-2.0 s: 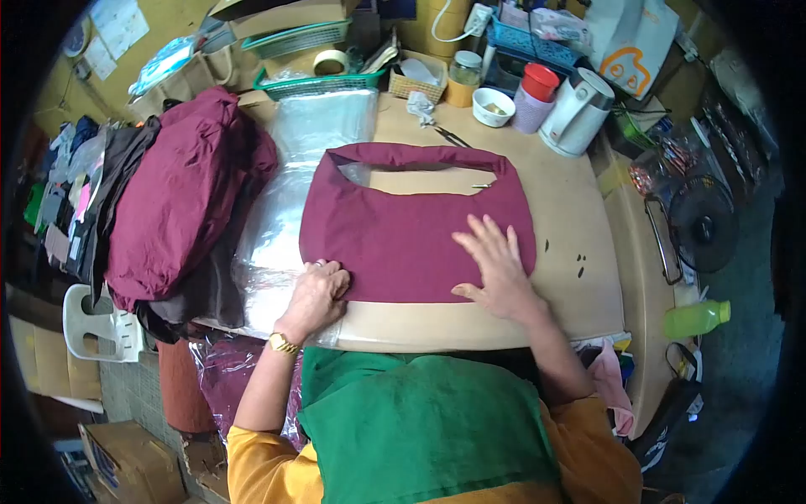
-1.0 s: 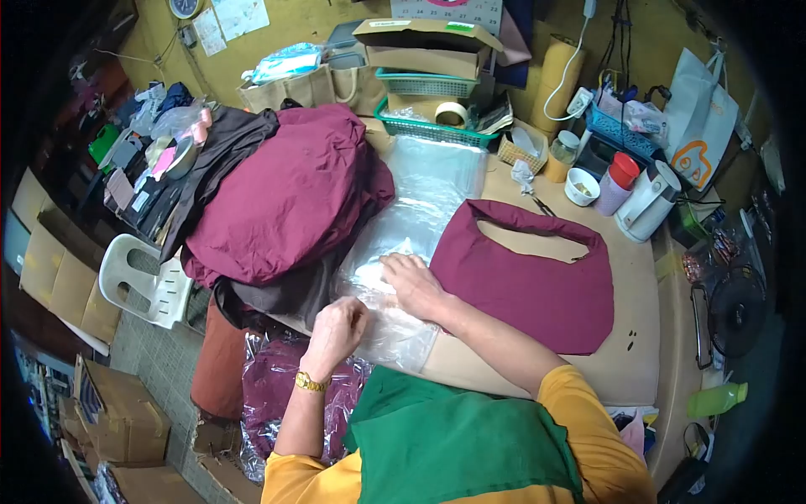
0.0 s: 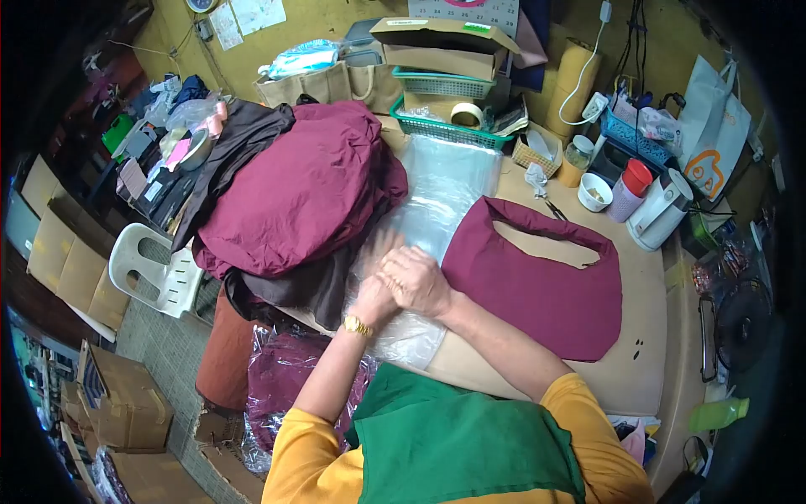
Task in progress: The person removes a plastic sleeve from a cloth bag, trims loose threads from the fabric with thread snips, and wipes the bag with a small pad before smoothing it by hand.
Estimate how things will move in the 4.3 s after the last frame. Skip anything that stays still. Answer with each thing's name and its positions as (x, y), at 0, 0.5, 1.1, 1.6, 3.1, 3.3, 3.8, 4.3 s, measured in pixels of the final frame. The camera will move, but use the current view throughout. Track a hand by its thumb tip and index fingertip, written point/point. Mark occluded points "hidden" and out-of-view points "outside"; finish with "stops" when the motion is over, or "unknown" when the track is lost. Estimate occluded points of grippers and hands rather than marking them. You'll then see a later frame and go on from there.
clear plastic sleeve: (418, 246) (422, 244) (423, 243) (419, 245) (228, 338) (351, 356) (446, 339) (481, 348)
left hand: (401, 273)/(401, 249) (398, 239)/(392, 239) (382, 235)/(385, 228) (368, 244)/(373, 252) (330, 344)/(327, 341) (476, 352)/(470, 341) (530, 304)/(523, 301) (539, 315)/(537, 312)
right hand: (380, 278)/(388, 274) (391, 318)/(391, 307) (387, 295)/(396, 251) (387, 285)/(379, 245) (371, 327)/(356, 329) (459, 311)/(455, 312) (555, 295)/(555, 295) (572, 294)/(566, 299)

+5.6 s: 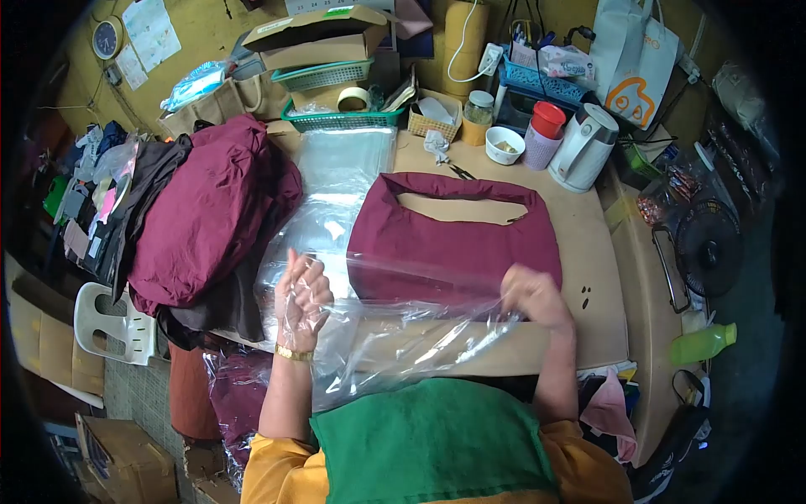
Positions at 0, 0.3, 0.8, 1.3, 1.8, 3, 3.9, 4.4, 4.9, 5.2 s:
maroon cloth shoulder bag: (453, 252) (453, 252) (453, 252) (453, 252) (453, 252) (454, 259) (460, 282) (445, 292) (390, 262) (380, 259)
clear plastic sleeve: (403, 321) (391, 330) (407, 315) (402, 301) (376, 316) (317, 212) (412, 191) (430, 224) (255, 223) (262, 222)
left hand: (280, 266)/(289, 271) (286, 261)/(302, 270) (323, 322)/(336, 309) (327, 288)/(334, 289) (272, 264)/(288, 274) (196, 227)/(215, 210) (458, 286)/(424, 259) (385, 303)/(383, 289) (199, 289)/(182, 277) (208, 286)/(193, 258)
right hand: (508, 295)/(512, 304) (500, 328)/(506, 327) (554, 247)/(539, 268) (527, 264)/(509, 276) (486, 327)/(476, 323) (496, 269)/(495, 234) (511, 364)/(505, 330) (491, 261)/(485, 263) (392, 250)/(387, 238) (369, 243)/(368, 230)

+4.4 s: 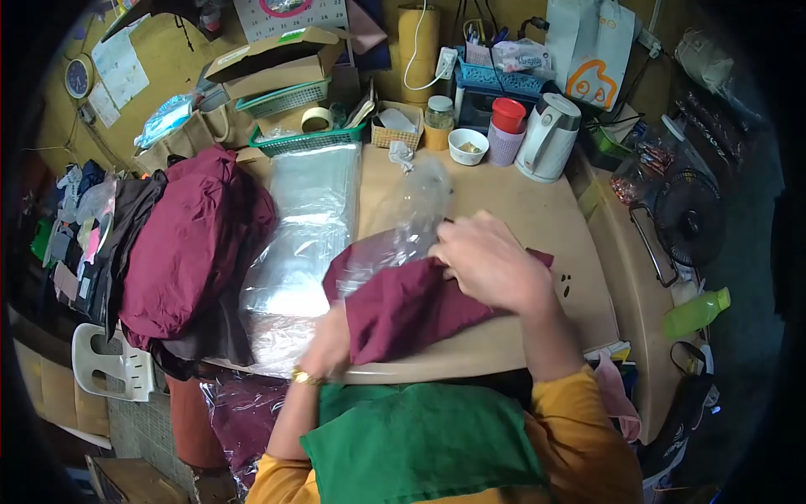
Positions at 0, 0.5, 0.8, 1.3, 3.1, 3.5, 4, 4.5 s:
maroon cloth shoulder bag: (422, 297) (362, 274) (351, 273) (398, 310) (409, 283) (444, 264) (465, 242) (468, 260)
clear plastic sleeve: (397, 233) (231, 252) (238, 250) (282, 248) (413, 302) (451, 280) (467, 268) (460, 285)
left hand: (361, 315)/(359, 302) (186, 319)/(169, 309) (194, 316)/(177, 290) (284, 309)/(299, 245) (478, 262)/(468, 228) (548, 359)/(558, 327) (411, 349)/(441, 318) (402, 328)/(402, 297)
right hand: (455, 263)/(449, 265) (365, 263)/(359, 252) (342, 258)/(340, 246) (413, 281)/(399, 276) (374, 282)/(358, 251) (423, 250)/(445, 205) (385, 264)/(388, 226) (385, 326)/(363, 286)

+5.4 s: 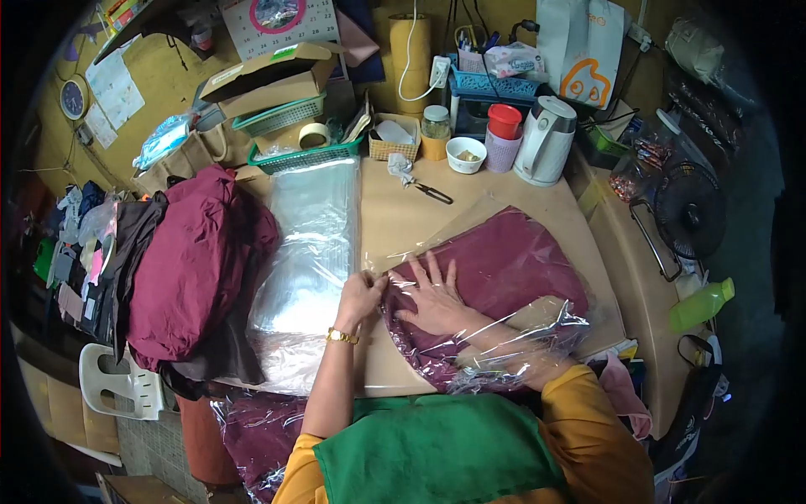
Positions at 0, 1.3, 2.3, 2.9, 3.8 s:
maroon cloth shoulder bag: (485, 280) (315, 269) (335, 314) (344, 311) (351, 317)
clear plastic sleeve: (481, 302) (331, 265) (396, 310) (405, 305) (412, 313)
left hand: (385, 280)/(375, 287) (259, 281)/(263, 273) (250, 358)/(225, 338) (328, 287)/(299, 260) (331, 286)/(304, 259)
right hand: (402, 313)/(399, 270) (427, 282)/(414, 208) (559, 244)/(554, 259) (514, 216)/(516, 214) (525, 259)/(533, 263)

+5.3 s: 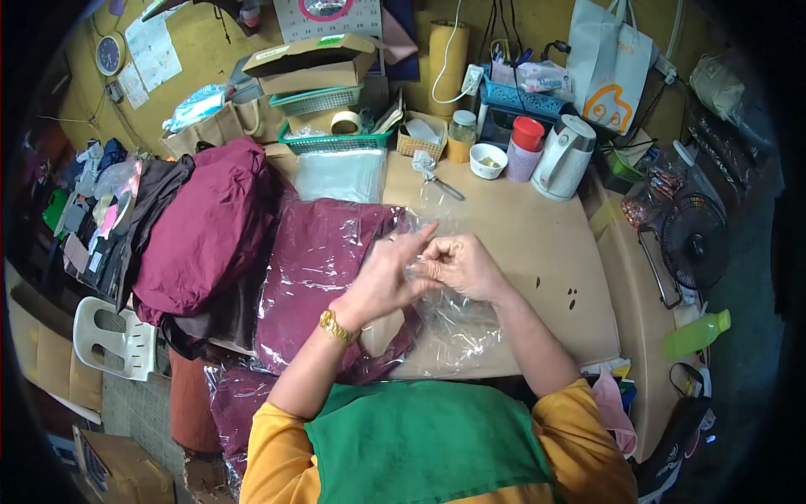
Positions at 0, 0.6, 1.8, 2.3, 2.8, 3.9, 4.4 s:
clear plastic sleeve: (371, 292) (372, 288) (382, 267) (382, 274) (366, 283) stops
left hand: (429, 281)/(430, 237) (286, 225)/(275, 222) (252, 191)/(250, 200) (294, 201)/(273, 200) (413, 232)/(403, 194) (419, 267)/(423, 262) (417, 268)/(413, 264)
right hand: (426, 270)/(431, 263) (509, 257)/(511, 255) (556, 231)/(552, 228) (566, 227)/(559, 222) (444, 233)/(443, 219) (446, 225)/(416, 234) (430, 249)/(433, 227)

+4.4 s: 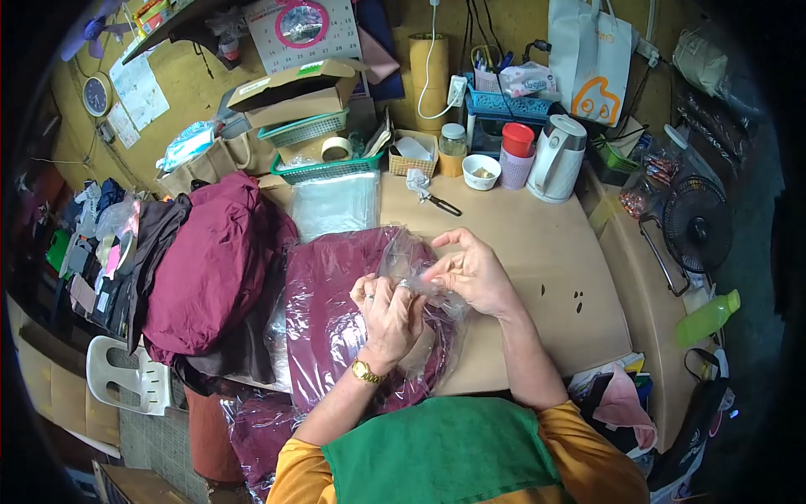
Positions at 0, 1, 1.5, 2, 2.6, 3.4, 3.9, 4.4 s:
maroon cloth shoulder bag: (343, 315) (343, 315) (343, 315) (343, 315) (343, 315) (343, 315) (343, 315) (362, 314)
clear plastic sleeve: (371, 318) (365, 321) (369, 319) (367, 319) (367, 319) (370, 321) (373, 318) (401, 309)
left hand: (418, 295)/(412, 292) (429, 311)/(417, 289) (428, 305)/(429, 302) (428, 303)/(427, 295) (439, 315)/(436, 302) (434, 302)/(429, 302) (431, 292)/(430, 297) (377, 318)/(358, 294)
right hand: (429, 275)/(429, 252) (410, 309)/(422, 315) (429, 285)/(434, 286) (440, 298)/(445, 295) (450, 303)/(449, 297) (442, 312)/(443, 314) (474, 257)/(474, 261) (465, 323)/(469, 317)

